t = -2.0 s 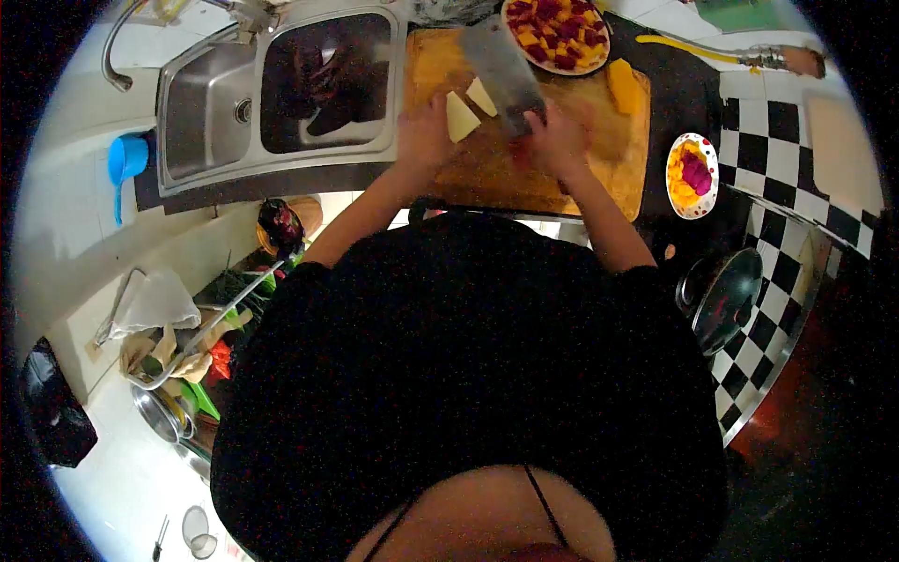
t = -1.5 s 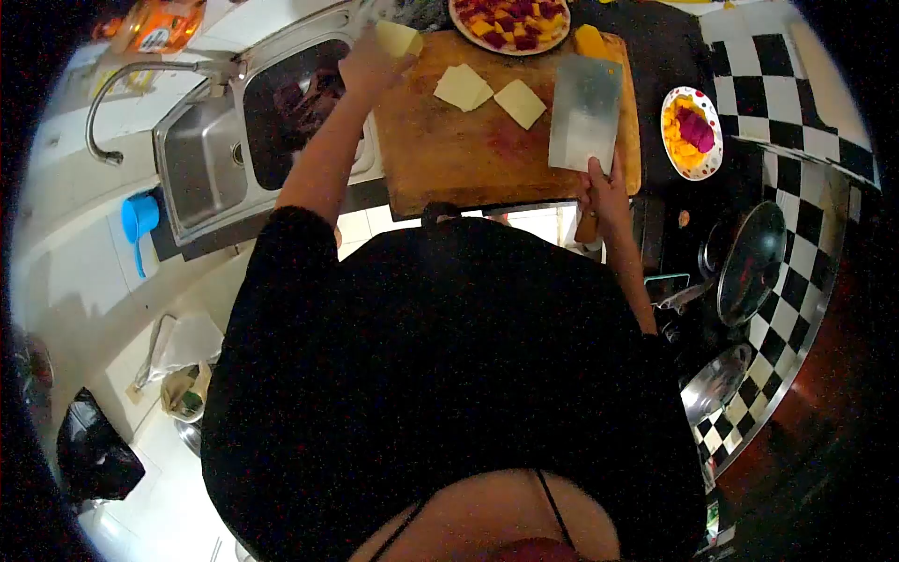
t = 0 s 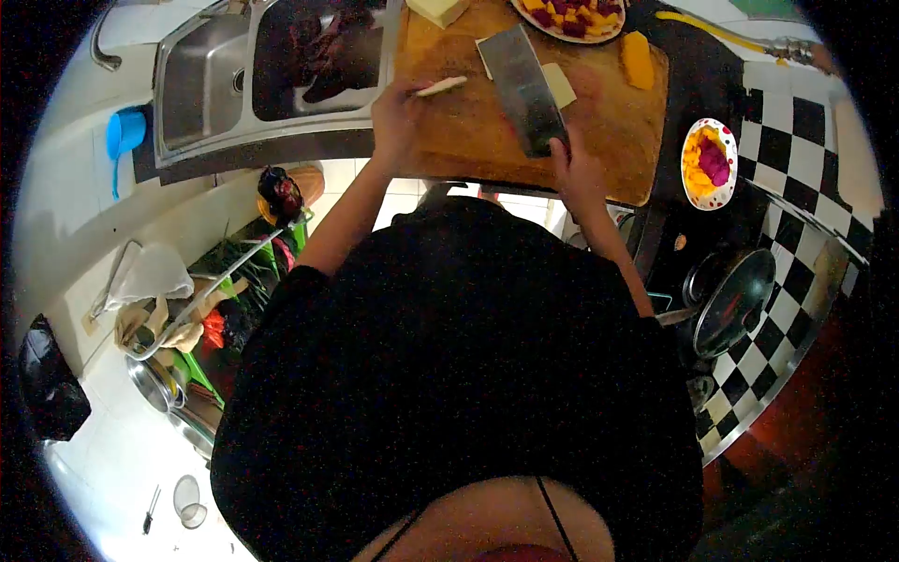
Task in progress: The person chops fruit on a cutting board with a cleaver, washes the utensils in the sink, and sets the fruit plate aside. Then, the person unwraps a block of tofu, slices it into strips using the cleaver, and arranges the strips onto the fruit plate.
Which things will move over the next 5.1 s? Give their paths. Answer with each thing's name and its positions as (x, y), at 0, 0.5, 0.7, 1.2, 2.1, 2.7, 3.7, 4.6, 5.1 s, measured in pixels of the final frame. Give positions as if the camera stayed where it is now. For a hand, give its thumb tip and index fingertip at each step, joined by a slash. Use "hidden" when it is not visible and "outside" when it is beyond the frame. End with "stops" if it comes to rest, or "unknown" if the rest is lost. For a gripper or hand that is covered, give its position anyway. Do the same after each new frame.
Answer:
steel cleaver: (521, 90) (475, 98) (473, 101) (507, 95) (472, 94) (465, 93) (460, 92) (446, 94) (444, 99)
square tofu slice: (441, 86) (445, 108) (444, 107) (450, 102) (444, 96) stops
left hand: (428, 101)/(425, 93) (426, 127)/(435, 105) (427, 125)/(435, 104) (448, 116)/(432, 81) (432, 101)/(439, 90) (426, 103)/(440, 88) (429, 108)/(440, 92) (420, 111)/(430, 96) (419, 115)/(424, 105)
right hand: (553, 142)/(560, 124) (514, 146)/(521, 132) (511, 149)/(517, 135) (534, 147)/(544, 131) (511, 141)/(517, 134) (498, 139)/(505, 132) (490, 141)/(498, 133) (477, 136)/(486, 128) (473, 146)/(480, 133)

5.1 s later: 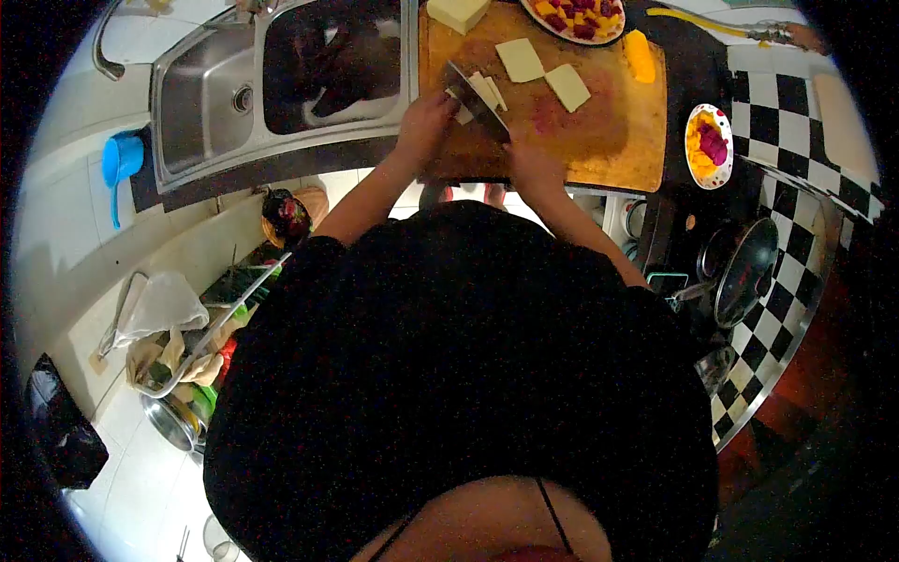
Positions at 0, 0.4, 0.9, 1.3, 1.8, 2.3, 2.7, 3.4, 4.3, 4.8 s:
steel cleaver: (478, 101) (471, 111) (555, 93) (596, 127) (637, 142) (639, 144) (645, 138) (640, 140) stops
pair of tofu strips: hidden hidden (488, 91) (488, 91) (507, 23) (563, 15) stops
small bunch of tofu strips: hidden hidden (467, 96) (467, 96) (467, 96) (467, 96) (467, 96) (467, 96) (472, 100) outside
left hand: (450, 119)/(454, 108) (443, 116)/(451, 106) (443, 105)/(456, 80) (455, 96)/(469, 75) (511, 36)/(500, 26) (574, 23)/(558, 13) (570, 18)/outside (471, 92)/(497, 73) (467, 91)/(485, 77) (548, 5)/outside
right hand: (509, 145)/(515, 133) (504, 148)/(510, 133) (568, 145)/(581, 132) (602, 176)/(617, 166) (634, 184)/(644, 179) (636, 184)/(640, 184) (643, 177)/(644, 179) stops

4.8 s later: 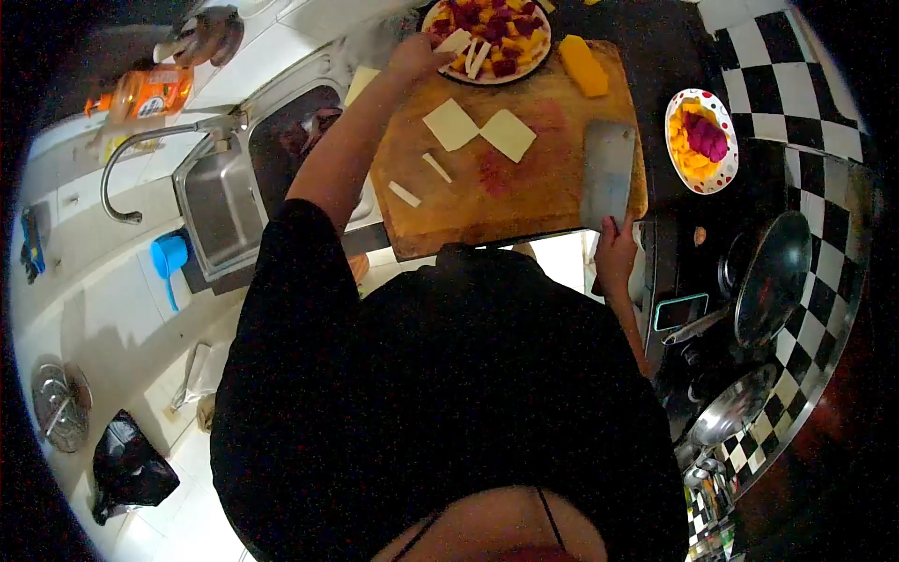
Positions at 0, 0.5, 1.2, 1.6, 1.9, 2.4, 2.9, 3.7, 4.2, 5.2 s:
thin tofu strip: (437, 167) (437, 167) (437, 167) (437, 167) (437, 167) (437, 167) (443, 81) hidden hidden hidden
thin tofu strip: (405, 194) (405, 194) (405, 194) (405, 194) (405, 194) (405, 194) (405, 194) (405, 194) (412, 184) (443, 21)
left hand: (455, 56)/(436, 47) (462, 57)/(440, 42) (446, 49)/(428, 34) (434, 32)/(426, 23) (435, 26)/(425, 20) (416, 172)/(427, 158) (427, 105)/(426, 103) (409, 154)/(415, 141) (392, 183)/(395, 176) (439, 14)/(436, 6)

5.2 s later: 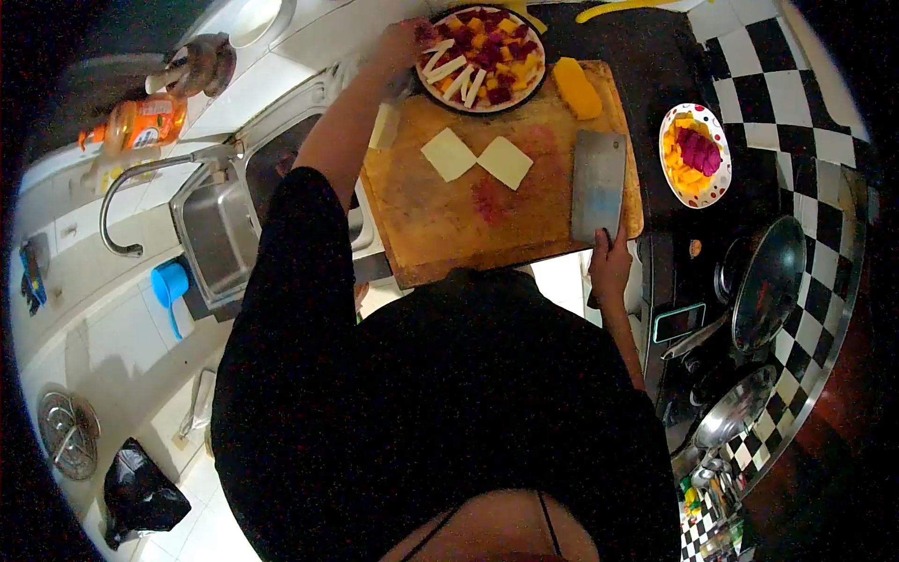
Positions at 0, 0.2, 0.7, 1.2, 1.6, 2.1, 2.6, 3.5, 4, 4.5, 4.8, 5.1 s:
steel cleaver: (598, 185) (598, 186) (595, 191) (595, 193) (587, 200) (527, 198) (430, 209) (432, 194) (425, 191) (423, 189) (427, 207) (425, 188)
square tofu slice: (448, 155) (448, 155) (448, 155) (448, 155) (455, 153) (438, 194) (437, 208) (438, 201) stops
left hand: (432, 40)/(429, 31) (427, 41)/(423, 35) (433, 62)/(429, 54) (426, 66)/(423, 53) (457, 174)/(439, 137) (430, 197)/(423, 178) (426, 223)/(430, 206) (422, 225)/(431, 197) (421, 225)/(426, 204) (422, 223)/(425, 209) stops
right hand: (601, 231)/(616, 223) (600, 233)/(612, 228) (597, 239)/(608, 232) (597, 241)/(608, 235) (592, 248)/(603, 239) (551, 254)/(562, 242) (481, 245)/(486, 234) (480, 235)/(485, 220) (471, 226)/(477, 216) (468, 226)/(473, 213) (466, 242)/(473, 226) (464, 223)/(471, 206)

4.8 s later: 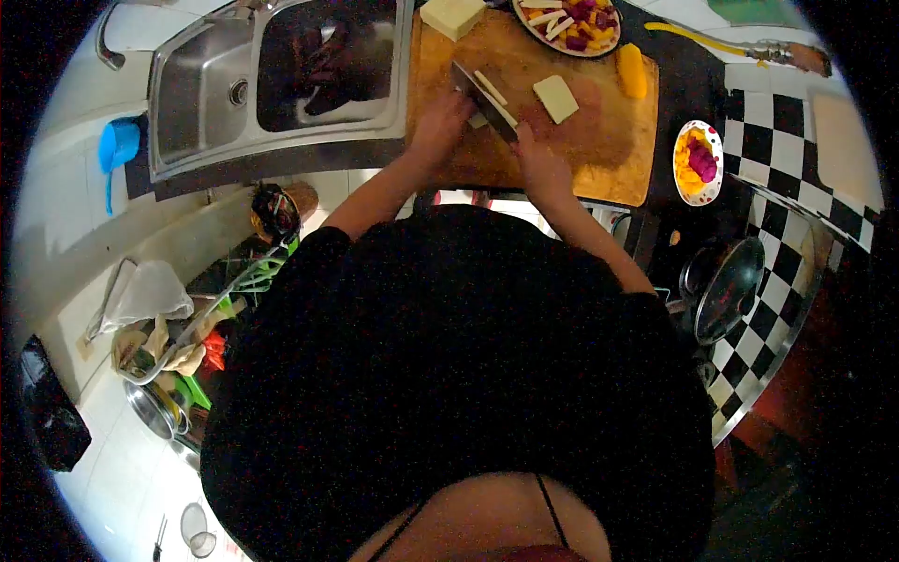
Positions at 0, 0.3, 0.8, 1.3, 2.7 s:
steel cleaver: (485, 101) (488, 84) (474, 93) (476, 103) (619, 148)
right hand: (512, 147)/(522, 135) (514, 129)/(524, 118) (506, 127)/(514, 117) (509, 147)/(519, 140) (614, 189)/(631, 180)

